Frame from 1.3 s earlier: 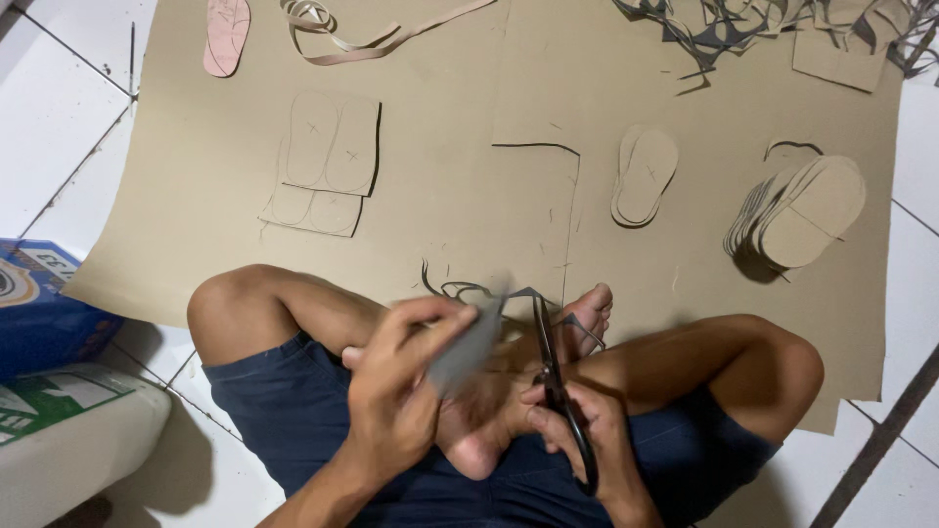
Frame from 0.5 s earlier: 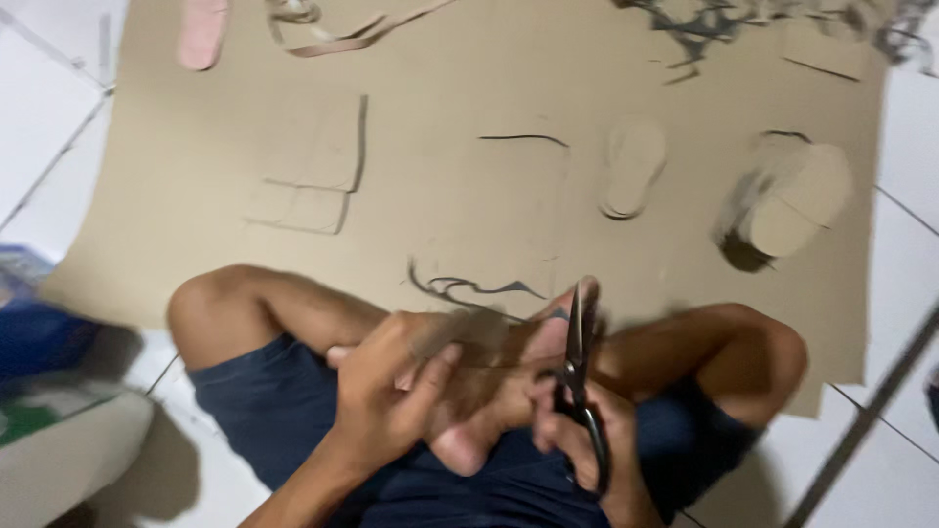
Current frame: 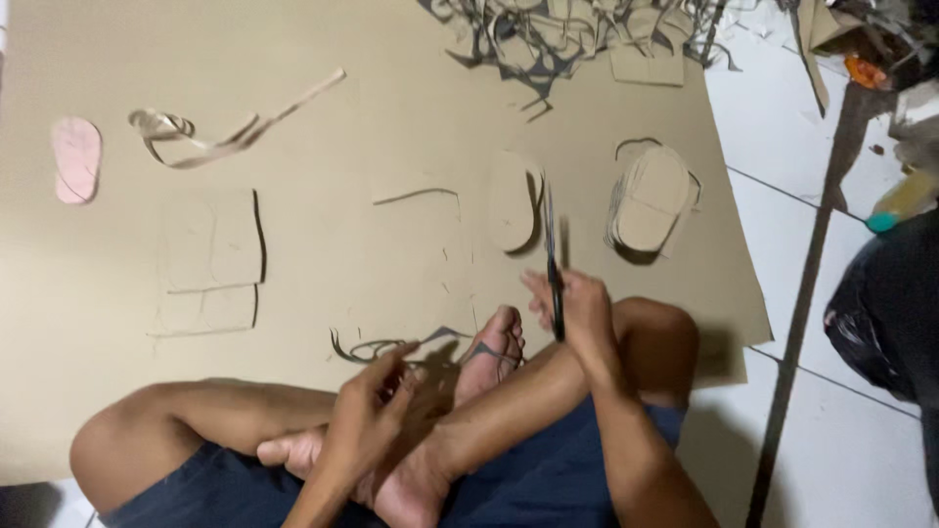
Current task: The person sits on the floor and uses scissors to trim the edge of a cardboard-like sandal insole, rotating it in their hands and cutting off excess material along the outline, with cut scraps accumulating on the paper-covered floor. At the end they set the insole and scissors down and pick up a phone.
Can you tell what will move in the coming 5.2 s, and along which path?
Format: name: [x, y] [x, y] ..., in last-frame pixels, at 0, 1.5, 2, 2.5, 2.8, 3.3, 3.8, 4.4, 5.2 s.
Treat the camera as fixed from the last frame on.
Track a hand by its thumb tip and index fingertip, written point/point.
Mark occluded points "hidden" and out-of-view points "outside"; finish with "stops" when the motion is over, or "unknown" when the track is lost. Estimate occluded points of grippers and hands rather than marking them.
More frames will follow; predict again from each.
black scissors: [555, 271] [501, 306] [504, 340] [447, 410] [451, 431] [454, 429] [479, 454] [487, 447] [486, 455]
tan insole piece marked with a cross: [191, 239] [182, 252] [179, 280] [251, 334] [272, 356] [282, 369] [330, 416] [334, 425] [353, 467]
tan sheet piece with insole outline: [236, 238] [237, 245] [237, 255] [326, 266] [359, 291] [372, 306] [405, 344] [399, 353] [406, 363]
left hand: [418, 372]/[415, 340] [237, 260]/[165, 266] [243, 295]/[229, 290] [346, 357]/[368, 357] [357, 380]/[373, 410] [365, 398]/[386, 425] [379, 423]/[394, 471] [373, 424]/[399, 444] [361, 424]/[390, 422]
right hand: [522, 285]/[526, 296] [484, 324]/[484, 321] [489, 355]/[484, 365] [444, 446]/[427, 411] [443, 470]/[417, 417] [438, 488]/[443, 443] [440, 474]/[441, 450] [458, 478]/[455, 461] [458, 473]/[446, 451]

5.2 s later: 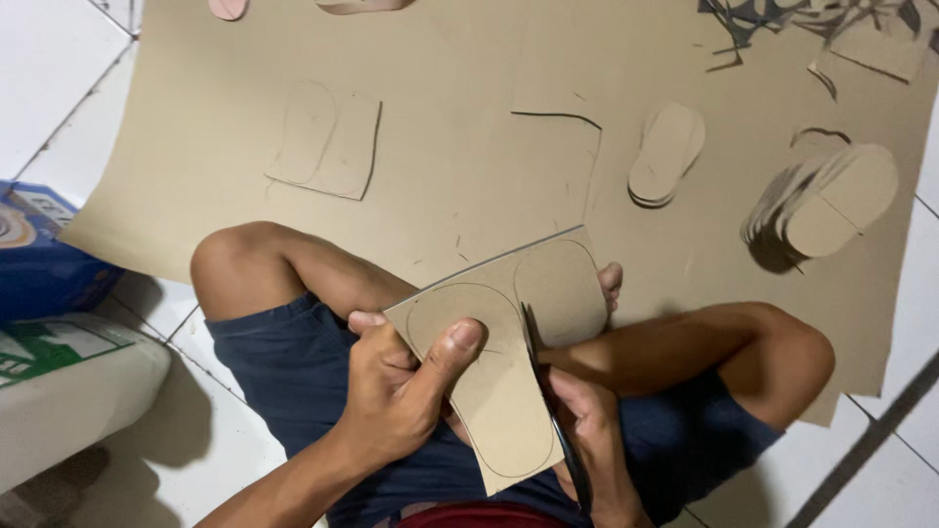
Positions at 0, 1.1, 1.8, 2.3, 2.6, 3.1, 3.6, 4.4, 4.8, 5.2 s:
black scissors: [552, 403] [547, 399] [543, 405] [546, 410] [541, 394] [544, 406] [546, 406] [537, 416] [543, 416] [537, 421]
tan insole piece marked with a cross: [481, 374] [470, 401] [444, 420] [419, 392] [420, 351] [420, 365] [415, 352] [412, 320] [442, 317] [446, 322]
tan sheet piece with insole outline: [560, 290] [575, 336] [569, 364] hidden hidden hidden hidden [515, 304] stops
left hand: [467, 332]/[489, 340] [479, 348]/[494, 359] [485, 371]/[490, 381] [469, 327]/[483, 337] [485, 357]/[479, 326] [476, 352]/[506, 310] [472, 354]/[487, 362] [461, 365]/[469, 354] [438, 325]/[455, 321] [451, 322]/[468, 321]
right hand: [521, 410]/[511, 385] [516, 420]/[517, 409] [517, 435]/[520, 422] [518, 445]/[516, 424] [517, 431]/[509, 392] [527, 443]/[512, 402] [536, 448]/[518, 418] [541, 473]/[516, 430] [541, 467]/[512, 413] [508, 462]/[513, 435]

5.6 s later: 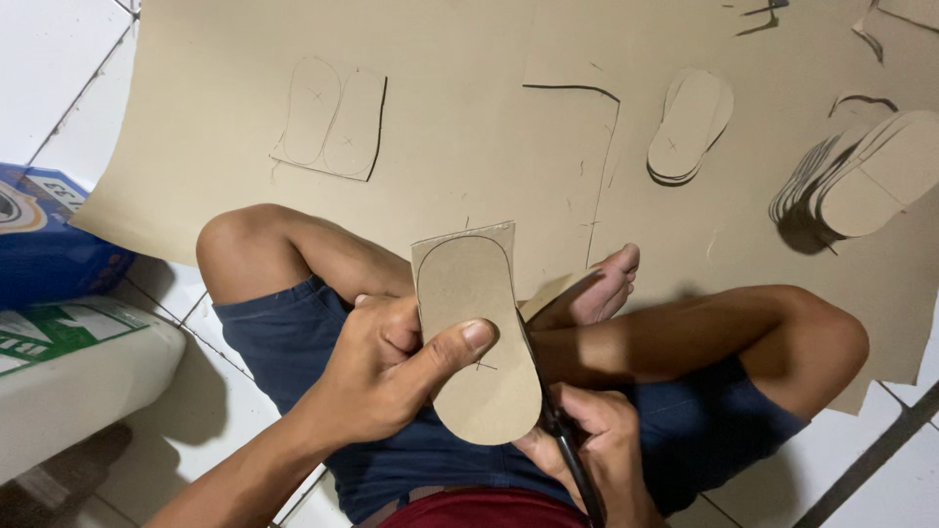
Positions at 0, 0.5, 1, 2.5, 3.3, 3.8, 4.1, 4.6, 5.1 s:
black scissors: [555, 418] [571, 447] hidden [548, 402] [554, 387] [556, 389] [555, 396] [547, 398] [544, 396]
tan insole piece marked with a cross: [477, 336] [501, 372] [526, 406] [463, 431] [445, 376] [440, 353] [439, 358] [428, 327] [439, 316]
tan sheet piece with insole outline: [546, 296] [560, 293] [558, 312] [560, 332] [564, 316] [556, 316] [551, 319] [552, 326] [546, 337]
left hand: [480, 332]/[490, 342] [497, 364]/[521, 367] [501, 360]/[525, 340] [485, 383]/[493, 398] [513, 355]/[555, 354] [488, 345]/[505, 357] [493, 349]/[500, 370] [485, 352]/[489, 355] [483, 352]/[488, 354]
right hand: [509, 426]/[513, 399] [521, 428]/[525, 398] [544, 396]/[534, 374] [526, 441]/[527, 413] [545, 443]/[523, 384] [552, 447]/[525, 394] [557, 448]/[524, 394] [546, 462]/[517, 402] [534, 465]/[533, 424]

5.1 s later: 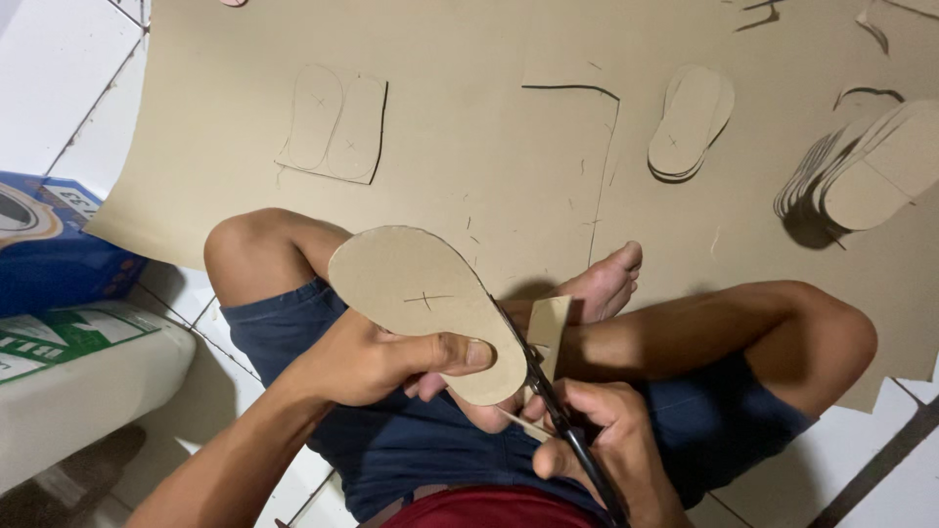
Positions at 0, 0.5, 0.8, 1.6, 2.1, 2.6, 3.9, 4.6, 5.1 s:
black scissors: [546, 393] [602, 370] [585, 348] [562, 358] [565, 349] [835, 278] [575, 401] [563, 405] [553, 394]
tan insole piece marked with a cross: [428, 308] [513, 360] [514, 337] [481, 337] [450, 306] [831, 191] [696, 119] stops
tan sheet piece with insole outline: [547, 334] [539, 388] [535, 414] hidden hidden [542, 423] [505, 369] [502, 403] [471, 418]
left hand: [481, 348]/[487, 351] [484, 321]/[468, 257] [483, 321]/[503, 297] [476, 315]/[491, 293] [463, 313]/[470, 284] [499, 397]/[554, 346] [500, 305]/[507, 319] [502, 334]/[510, 350] [505, 351]/[470, 385]
right hand: [535, 461]/[536, 421] [543, 394]/[543, 348] [543, 369]/[540, 346] [542, 361]/[529, 349] [616, 400]/[513, 380] [712, 248]/[713, 246] [547, 383]/[540, 388] [530, 397]/[527, 380] [523, 416]/[520, 380]

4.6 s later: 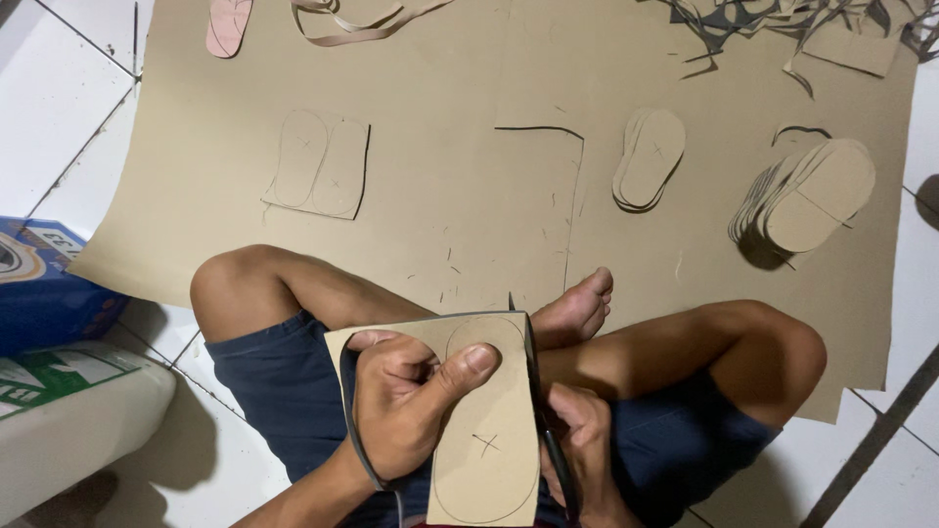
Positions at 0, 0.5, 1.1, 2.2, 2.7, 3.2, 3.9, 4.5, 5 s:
black scissors: [544, 425] [534, 415] [531, 419] [524, 395] [534, 409] [531, 410] [529, 417] [523, 421] [524, 409]
tan sheet piece with insole outline: [484, 421] [456, 437] [431, 447] [396, 358] [409, 379] [404, 372] [403, 329] [404, 312] [423, 300]
left hand: [483, 356]/[491, 372] [486, 372]/[454, 408] [483, 386]/[392, 391] [462, 356]/[469, 346] [467, 358]/[486, 358] [460, 360]/[477, 363] [463, 356]/[465, 357] [455, 359]/[460, 352] [442, 313]/[455, 322]
right hand: [513, 419]/[510, 402] [507, 437]/[503, 403] [510, 451]/[510, 411] [512, 437]/[498, 407] [516, 441]/[508, 374] [525, 447]/[509, 405] [526, 458]/[515, 433] [523, 477]/[497, 427] [506, 449]/[506, 432]

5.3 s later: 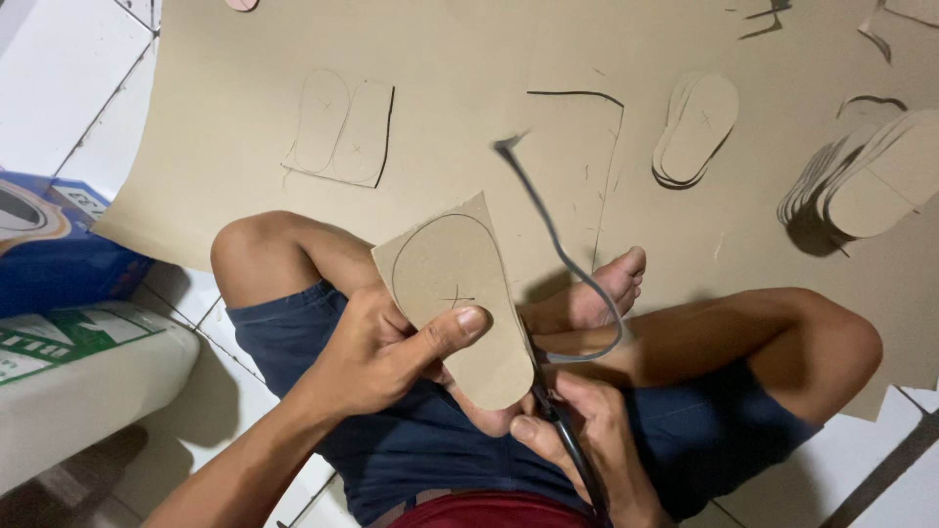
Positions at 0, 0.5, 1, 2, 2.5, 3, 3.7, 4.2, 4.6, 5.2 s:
black scissors: [549, 408] [568, 430] [581, 450] [550, 407] [547, 403] [547, 409] [552, 400] [552, 403] [546, 405] [545, 410]
tan sheet piece with insole outline: [459, 305] [482, 335] [504, 374] [485, 415] [464, 428] [441, 431] [429, 369] [421, 354] [416, 349] [421, 345]
left hand: [473, 314]/[490, 327] [493, 346]/[508, 358] [493, 338]/[515, 354] [490, 365]/[509, 382] [486, 382]/[491, 397] [480, 374]/[480, 386] [476, 348]/[511, 349] [475, 347]/[503, 341] [471, 351]/[494, 346] [473, 365]/[481, 365]
right hand: [519, 420]/[527, 410] [528, 422]/[520, 392] [541, 409]/[535, 378] [528, 430]/[515, 395] [520, 436]/[524, 417] [526, 448]/[532, 428] [538, 446]/[531, 393] [544, 452]/[530, 413] [540, 463]/[525, 424] [544, 468]/[534, 431]

